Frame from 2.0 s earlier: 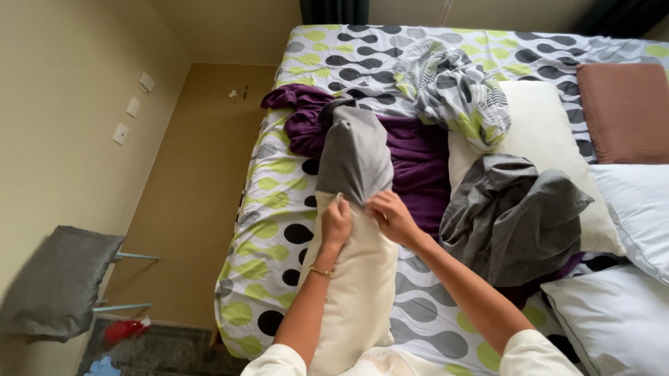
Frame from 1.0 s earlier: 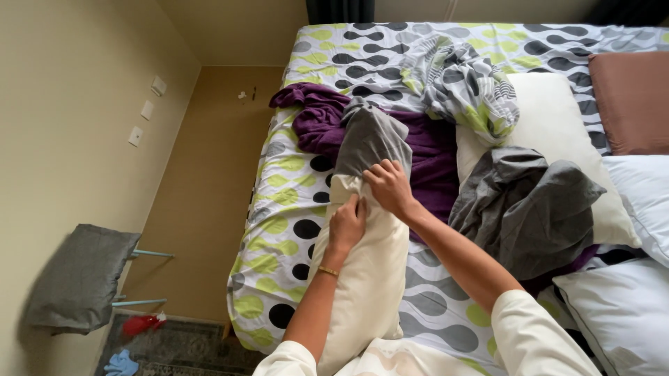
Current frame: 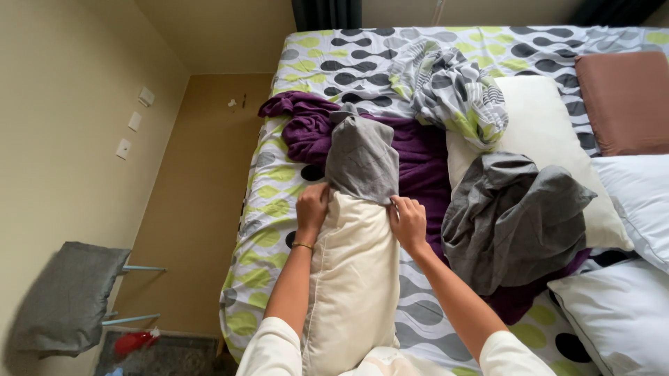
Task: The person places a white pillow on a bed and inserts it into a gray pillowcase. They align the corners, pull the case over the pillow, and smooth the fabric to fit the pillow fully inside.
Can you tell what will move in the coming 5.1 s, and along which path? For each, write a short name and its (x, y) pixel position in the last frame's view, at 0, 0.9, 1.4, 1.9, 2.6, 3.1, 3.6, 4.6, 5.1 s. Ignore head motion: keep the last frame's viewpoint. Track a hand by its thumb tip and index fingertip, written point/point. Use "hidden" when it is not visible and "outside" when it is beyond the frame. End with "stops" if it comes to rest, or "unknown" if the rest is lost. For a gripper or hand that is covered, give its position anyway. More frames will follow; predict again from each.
cream-white pillow: (354, 259) (345, 263) (353, 258) (368, 238) (371, 252) (375, 255) (382, 255) (381, 262) (394, 261)
gray pillowcase: (362, 157) (345, 164) (350, 159) (367, 140) (362, 164) (373, 162) (374, 167) (372, 169) (381, 135)
left hand: (329, 188)/(329, 187) (315, 204)/(318, 199) (315, 207)/(316, 203) (312, 195)/(313, 196) (317, 204)/(318, 197) (319, 209)/(323, 210) (326, 221)/(330, 216) (358, 229)/(344, 223) (376, 209)/(366, 204)
right hand: (390, 205)/(390, 197) (381, 223)/(375, 226) (378, 217)/(396, 227) (411, 203)/(420, 213) (420, 194)/(420, 190) (428, 217)/(429, 213) (434, 203)/(433, 196) (417, 247)/(420, 250) (410, 240)/(409, 246)

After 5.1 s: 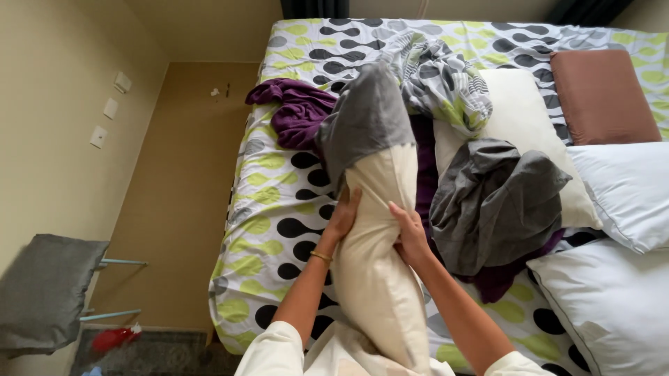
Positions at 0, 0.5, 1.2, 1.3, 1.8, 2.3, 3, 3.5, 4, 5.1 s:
cream-white pillow: (376, 230) (387, 219) (372, 218) (373, 215) (373, 221) (376, 230) (380, 226) (377, 225) (383, 229) (374, 237)
gray pillowcase: (366, 117) (373, 132) (364, 124) (364, 122) (363, 129) (367, 136) (370, 132) (368, 131) (372, 133) (369, 142)
left hand: (361, 181)/(351, 179) (332, 209)/(340, 222) (332, 168)/(330, 156) (331, 163)/(332, 154) (328, 177)/(330, 173) (349, 198)/(350, 198) (359, 199)/(362, 197) (351, 187)/(350, 184) (367, 211)/(365, 212) (330, 192)/(330, 179)
right hand: (392, 209)/(390, 216) (329, 235)/(334, 241) (406, 171)/(414, 164) (405, 167)/(411, 161) (414, 188)/(414, 185) (406, 183)/(406, 172) (390, 172)/(394, 164) (393, 183)/(391, 180) (394, 183)/(390, 175) (403, 202)/(410, 204)

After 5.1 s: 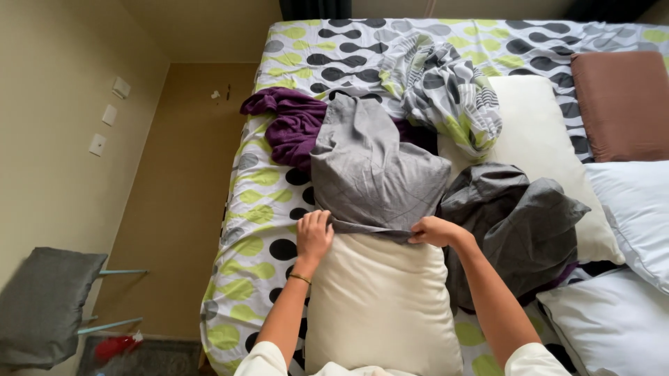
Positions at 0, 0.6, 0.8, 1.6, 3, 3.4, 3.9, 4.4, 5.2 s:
cream-white pillow: (378, 276) (378, 266) (376, 265) (383, 273) (383, 286) (384, 290) (382, 280) (390, 261) (366, 277)
gray pillowcase: (373, 172) (373, 165) (373, 164) (370, 167) (373, 185) (375, 185) (369, 185) (391, 150) (353, 167)
left hand: (331, 224)/(330, 210) (323, 219)/(323, 201) (321, 216)/(330, 213) (364, 260)/(364, 263) (325, 259)/(324, 256) (327, 262)/(324, 256) (327, 281)/(328, 274) (337, 257)/(342, 252) (338, 239)/(337, 238)
right hand: (411, 238)/(419, 239) (420, 225)/(419, 212) (425, 220)/(421, 210) (418, 226)/(413, 220) (442, 243)/(443, 240) (434, 258)/(436, 257) (431, 267)/(427, 277) (395, 262)/(400, 286) (373, 206)/(371, 203)

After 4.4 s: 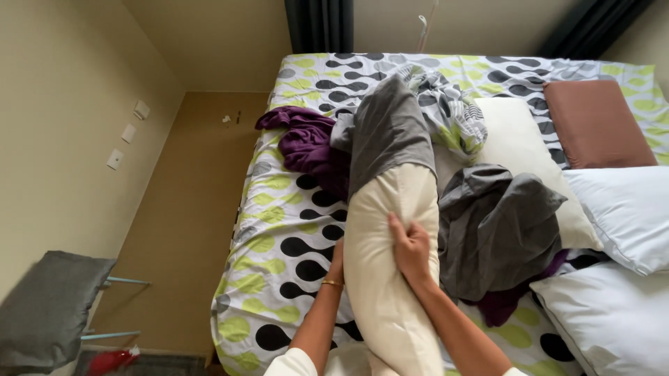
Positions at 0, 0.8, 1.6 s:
cream-white pillow: (389, 230) (368, 252) (372, 255)
gray pillowcase: (388, 134) (356, 156) (361, 161)
left hand: (342, 231)/(346, 232) (343, 218)/(341, 219) (341, 227)/(342, 229)
right hand: (393, 221)/(398, 243) (374, 190)/(372, 187) (388, 213)/(391, 213)

